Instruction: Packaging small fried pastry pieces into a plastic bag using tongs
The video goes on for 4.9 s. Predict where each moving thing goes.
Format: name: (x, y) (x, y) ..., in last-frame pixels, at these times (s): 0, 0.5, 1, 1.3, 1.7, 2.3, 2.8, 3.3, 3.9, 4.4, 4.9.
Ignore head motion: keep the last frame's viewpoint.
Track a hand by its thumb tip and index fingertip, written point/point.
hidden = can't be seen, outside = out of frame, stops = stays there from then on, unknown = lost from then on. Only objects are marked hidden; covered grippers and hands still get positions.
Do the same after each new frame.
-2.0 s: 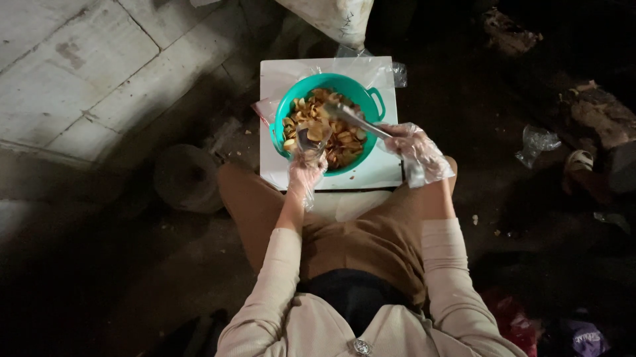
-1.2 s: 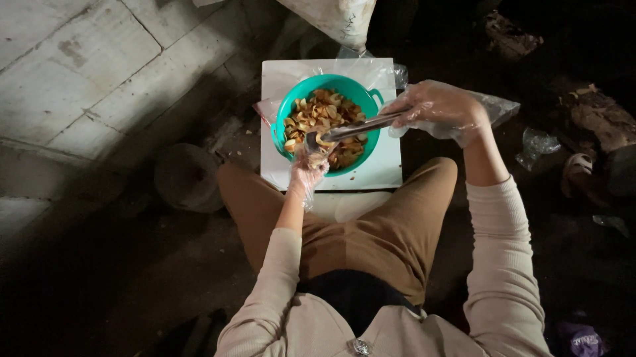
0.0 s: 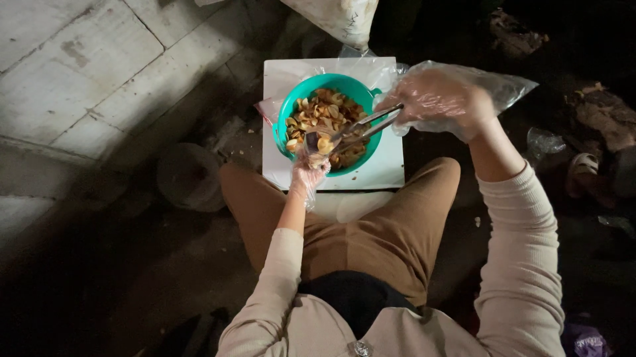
metal tongs: (366, 126) (359, 116) (354, 119) (362, 125) (359, 121) (360, 124) (350, 121) (348, 122) (356, 131) (369, 109) (349, 127)
small clear plastic bag of pastry pieces: (320, 147) (320, 147) (321, 147) (321, 146) (324, 147) (323, 146) (322, 146) (321, 146) (321, 145) (317, 141) (308, 141)
right hand: (391, 118)/(380, 106) (387, 116)/(374, 95) (385, 119)/(374, 102) (391, 129)/(373, 112) (388, 115)/(372, 103) (411, 114)/(395, 96) (385, 126)/(367, 102) (396, 124)/(386, 100) (398, 121)/(395, 99) (412, 123)/(413, 104) (358, 145)/(360, 135)

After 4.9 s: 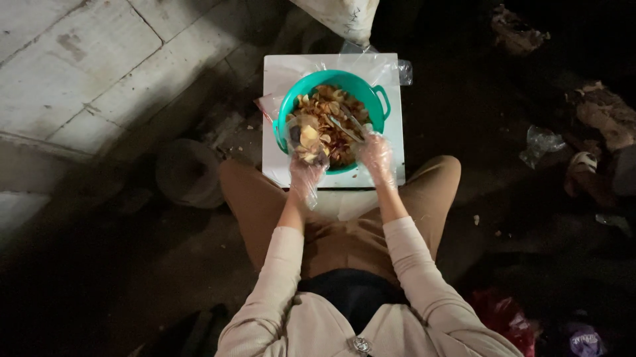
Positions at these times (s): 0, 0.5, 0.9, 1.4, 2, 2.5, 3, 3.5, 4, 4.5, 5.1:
metal tongs: (349, 125) (348, 125) (354, 124) (365, 132) (360, 149) (379, 115) (354, 126) (352, 136) (345, 132) (355, 127) (360, 126)
left hand: (298, 147)/(308, 147) (299, 147)/(310, 145) (299, 146)/(312, 143) (299, 146)/(306, 143) (304, 145)/(314, 143) (298, 141)/(311, 139) (290, 134)/(310, 137) (291, 134)/(310, 130) (295, 139)/(309, 132) (296, 139)/(313, 135) (301, 142)/(311, 137)
right hand: (358, 144)/(359, 133) (355, 142)/(357, 136) (368, 140)/(365, 133) (393, 152)/(381, 146) (395, 162)/(389, 152) (421, 140)/(408, 129) (356, 152)/(365, 154) (355, 152)/(364, 154) (358, 147)/(358, 149) (370, 146)/(371, 141) (384, 150)/(384, 131)

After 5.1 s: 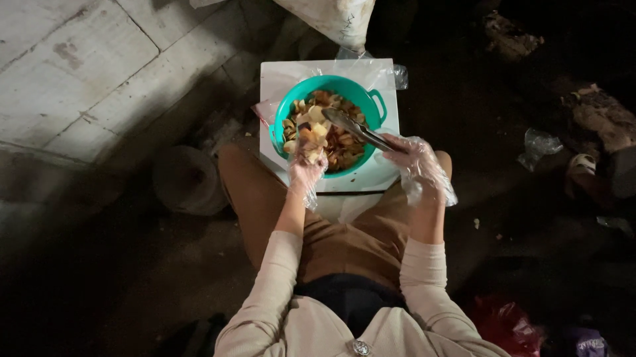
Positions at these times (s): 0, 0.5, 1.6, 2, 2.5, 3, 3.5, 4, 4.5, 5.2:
metal tongs: (358, 130) (357, 141) (350, 138) (337, 147) (335, 142) (348, 123) (343, 134) (358, 116) (353, 132) (331, 140)
left hand: (299, 148)/(310, 142) (299, 145)/(310, 143) (287, 144)/(308, 144) (288, 147)/(308, 143) (291, 143)/(306, 137) (296, 142)/(312, 142) (295, 144)/(312, 142) stops
right hand: (382, 154)/(382, 135) (386, 156)/(383, 156) (353, 155)/(363, 151) (349, 164)/(353, 163) (349, 162)/(353, 164) (364, 146)/(363, 136) (365, 158)/(367, 137) (371, 145)/(377, 125) (360, 152)/(368, 138) (340, 161)/(346, 159)

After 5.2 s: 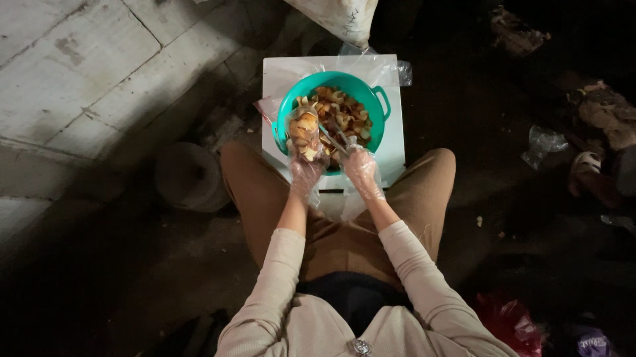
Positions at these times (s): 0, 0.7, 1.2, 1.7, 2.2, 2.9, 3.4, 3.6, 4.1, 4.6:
metal tongs: (334, 138) (345, 132) (354, 115) (347, 135) (346, 131) (346, 134) (346, 134) (349, 138) stops
right hand: (343, 159)/(348, 158) (356, 140)/(354, 142) (370, 140)/(371, 119) (370, 158)/(368, 141) (366, 155)/(366, 134) (345, 153)/(357, 137) (351, 165)/(355, 165) (345, 202)/(346, 195) (349, 209)/(350, 206) (351, 215)/(348, 202)

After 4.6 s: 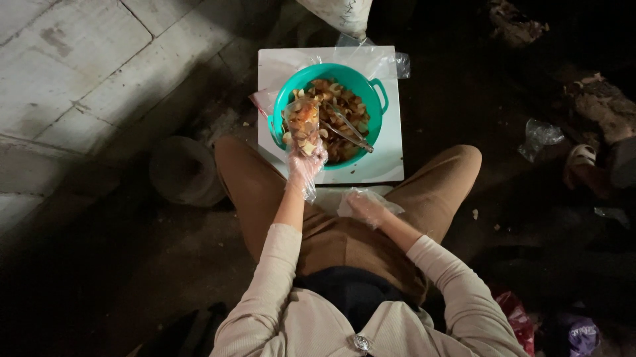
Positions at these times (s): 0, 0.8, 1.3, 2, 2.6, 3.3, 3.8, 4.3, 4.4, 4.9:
small clear plastic bag of pastry pieces: (304, 125) (307, 125) (311, 135) (318, 135) (315, 130) (342, 134) (337, 134) stops
left hand: (291, 133)/(310, 134) (292, 134)/(311, 136) (296, 137)/(310, 138) (301, 137)/(313, 138) (297, 135)/(311, 137) (327, 125)/(325, 120) (347, 131)/(334, 119) (348, 135)/(325, 114) (351, 135)/(326, 113) (344, 145)/(331, 108)
right hand: (349, 209)/(346, 195) (343, 198)/(339, 185) (311, 114)/(314, 106) (322, 116)/(321, 105) (334, 119)/(337, 94) (324, 144)/(343, 117) (332, 145)/(343, 113) (355, 128)/(342, 115) (353, 131)/(345, 119) (326, 174)/(348, 120)

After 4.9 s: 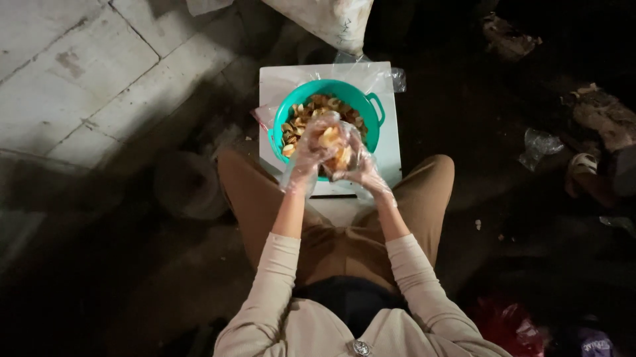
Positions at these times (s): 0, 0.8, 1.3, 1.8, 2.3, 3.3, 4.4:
small clear plastic bag of pastry pieces: (335, 145) (348, 136) (337, 171) (337, 186) (329, 185) (328, 197) (328, 197)
left hand: (343, 154)/(330, 119) (362, 159)/(347, 110) (347, 189)/(344, 153) (336, 199)/(350, 174) (326, 192)/(338, 174) (265, 155)/(258, 164) (260, 161)/(258, 167)
right hand: (326, 183)/(347, 130) (328, 166)/(334, 161) (334, 193)/(342, 166) (344, 195)/(348, 181) (357, 182)/(356, 180) (392, 154)/(397, 155) (397, 155)/(408, 157)

